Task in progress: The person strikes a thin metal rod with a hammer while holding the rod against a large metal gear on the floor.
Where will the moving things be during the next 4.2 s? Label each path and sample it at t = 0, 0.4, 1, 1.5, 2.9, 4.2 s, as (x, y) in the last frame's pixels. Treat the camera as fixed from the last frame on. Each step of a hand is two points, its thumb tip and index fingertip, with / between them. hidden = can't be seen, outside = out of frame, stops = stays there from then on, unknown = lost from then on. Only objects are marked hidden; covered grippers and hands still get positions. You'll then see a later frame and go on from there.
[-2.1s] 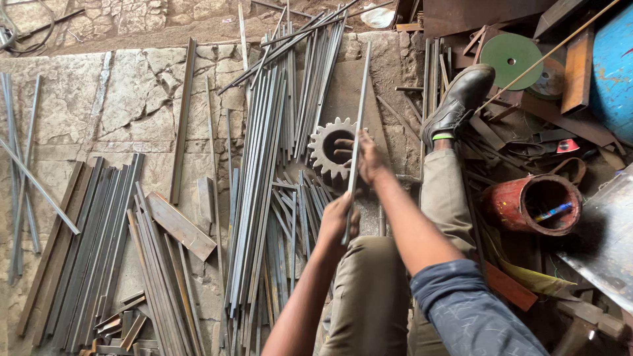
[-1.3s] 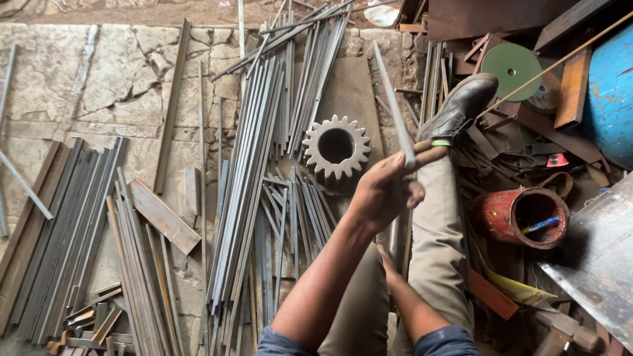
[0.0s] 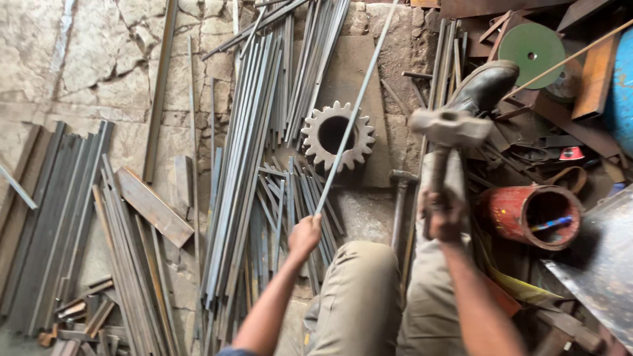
thin square metal rod: (356, 111) (366, 89) (360, 100) (353, 130) (365, 90) (406, 155)
heavy steel-headed hammer: (441, 158) (448, 142) (399, 119) (376, 171) (406, 141) (371, 168)
left hand: (318, 214)/(315, 225) (335, 170)/(334, 181) (324, 193)/(325, 202) (326, 222)/(323, 234) (336, 177)/(340, 189) (401, 163)/(426, 158)
right hand: (435, 193)/(426, 193) (413, 164)/(415, 162) (395, 146)/(390, 153) (383, 192)/(392, 186) (409, 187)/(398, 200) (382, 206)/(390, 199)

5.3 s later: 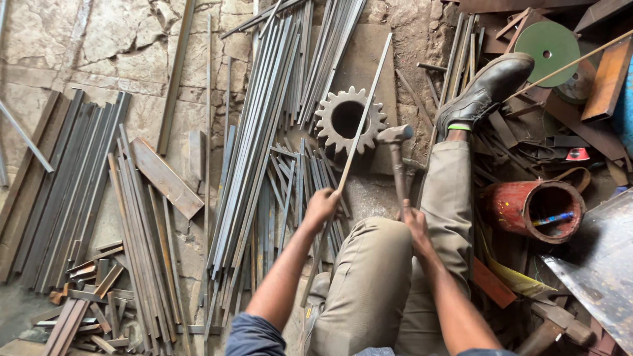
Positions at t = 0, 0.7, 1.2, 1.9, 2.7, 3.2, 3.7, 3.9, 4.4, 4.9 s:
thin square metal rod: (362, 121) (348, 155) (357, 154) (428, 122) (422, 119) (351, 151) (372, 90) (369, 97) (364, 144) (426, 100)
heavy steel-headed hammer: (398, 166) (387, 150) (384, 162) (386, 158) (385, 158) (405, 158) (413, 119) (390, 146) (388, 160) (387, 154)
left hand: (341, 192)/(339, 197) (315, 248)/(318, 257) (353, 188)/(356, 184) (449, 187)/(470, 204) (442, 181)/(466, 212) (314, 258)/(319, 274) (342, 187)/(344, 199) (341, 189)/(342, 202) (341, 233)/(346, 243) (444, 160)/(465, 181)
right hand: (407, 202)/(399, 219) (397, 173)/(399, 184) (393, 190)/(398, 199) (408, 195)/(406, 207) (409, 197)/(405, 213) (415, 194)/(407, 212) (412, 158)/(401, 161) (395, 172)/(399, 185) (395, 188)/(399, 200) (422, 191)/(417, 204)

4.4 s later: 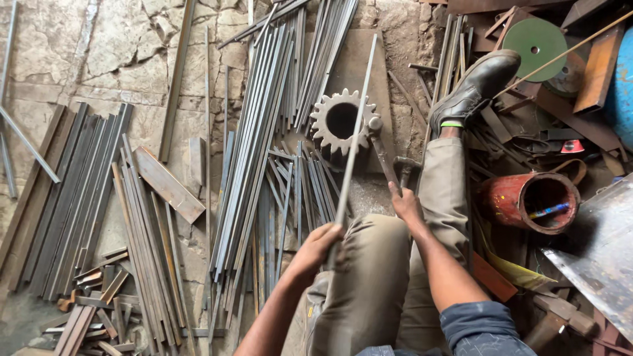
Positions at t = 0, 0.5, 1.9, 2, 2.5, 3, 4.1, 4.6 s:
thin square metal rod: (355, 138) (405, 89) (347, 144) (349, 147) (387, 122) (408, 98) (354, 104) (362, 80)
heavy steel-headed hammer: (383, 155) (381, 151) (380, 136) (392, 136) (379, 148) (381, 151) (389, 145) (397, 126)
left hand: (336, 225)/(343, 235) (425, 143)/(446, 162) (317, 252)/(312, 255) (316, 252)/(312, 256) (389, 187)/(408, 169) (439, 168)/(453, 184) (332, 198)/(329, 204) (343, 147)/(338, 156)
right hand: (390, 182)/(395, 195) (418, 184)/(413, 198) (389, 167)/(394, 175) (396, 170)/(396, 179) (397, 185)/(397, 196) (412, 192)/(409, 204) (399, 181)/(395, 199) (399, 169)/(393, 173)

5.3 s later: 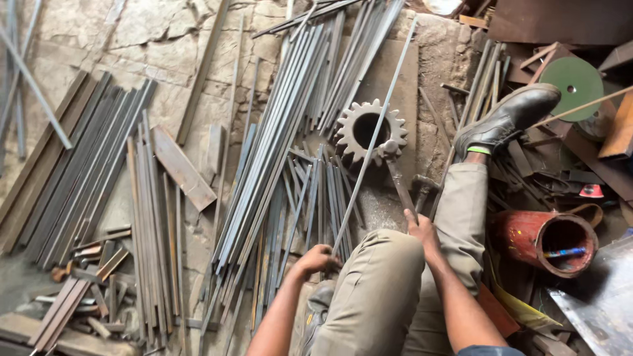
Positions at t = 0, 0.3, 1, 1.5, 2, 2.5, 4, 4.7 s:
thin square metal rod: (374, 140) (344, 145) outside (80, 108) stops
thin square metal rod: hidden hidden hidden hidden hidden (286, 146) (293, 149) (361, 136)
left hand: (340, 263)/(340, 265) (333, 258)/(327, 271) (113, 203)/(71, 214) (206, 195)/(190, 191) (281, 201)/(270, 191) (259, 225)/(260, 225) (269, 231)/(262, 230) (336, 213)/(335, 222)

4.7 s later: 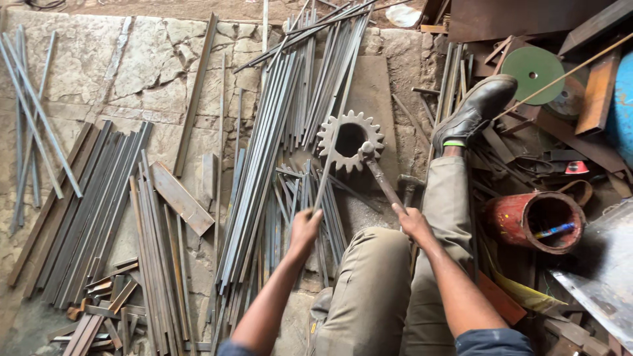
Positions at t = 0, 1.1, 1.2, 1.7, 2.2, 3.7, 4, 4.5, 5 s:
thin square metal rod: (334, 136) (396, 81) (396, 77) (354, 141) (364, 101) (363, 160) (395, 126) (394, 111) (354, 137)
heavy steel-headed hammer: (382, 179) (373, 168) (372, 166) (377, 185) (413, 143) (386, 177) (378, 166) (380, 162) (415, 136)
left hand: (321, 211)/(321, 220) (405, 123)/(436, 133) (407, 117)/(436, 139) (345, 205)/(347, 219) (339, 183)/(340, 193) (350, 227)/(359, 238) (401, 165)/(420, 168) (401, 145)/(425, 159) (325, 222)/(325, 227)
right hand: (395, 205)/(402, 222) (389, 215)/(395, 215) (392, 212)/(395, 214) (392, 213)/(395, 232) (419, 193)/(411, 206) (393, 203)/(398, 221) (412, 197)/(420, 197) (398, 194)/(406, 186) (422, 191)/(412, 204)

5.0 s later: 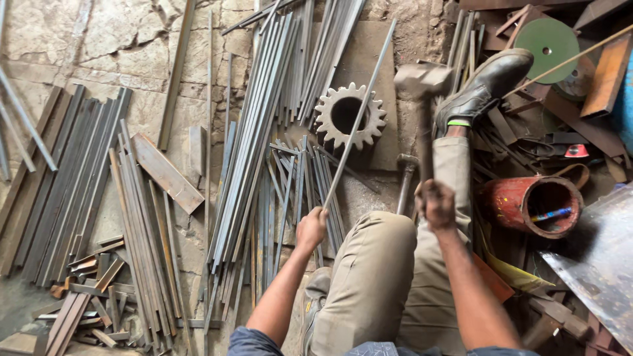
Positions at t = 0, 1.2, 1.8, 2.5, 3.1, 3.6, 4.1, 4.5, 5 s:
thin square metal rod: (358, 121) (404, 126) (418, 111) (391, 120) (362, 109) (364, 120) (414, 110) (429, 101) (370, 127)
heavy steel-headed hammer: (425, 124) (385, 149) (388, 150) (383, 145) (465, 100) (396, 147) (388, 149) (391, 151) (400, 150)
left hand: (325, 210)/(325, 214) (410, 177)/(428, 156) (438, 166)/(464, 184) (390, 179)/(410, 202) (338, 204)/(331, 207) (334, 216)/(331, 222) (426, 173)/(449, 189) (452, 159)/(471, 181) (370, 157)/(379, 165)
right hand: (430, 183)/(417, 195) (399, 188)/(403, 198) (416, 194)/(422, 200) (401, 186)/(405, 199) (431, 174)/(411, 170) (407, 180)/(405, 197) (422, 188)/(423, 196) (429, 184)/(432, 192) (412, 187)/(406, 206)

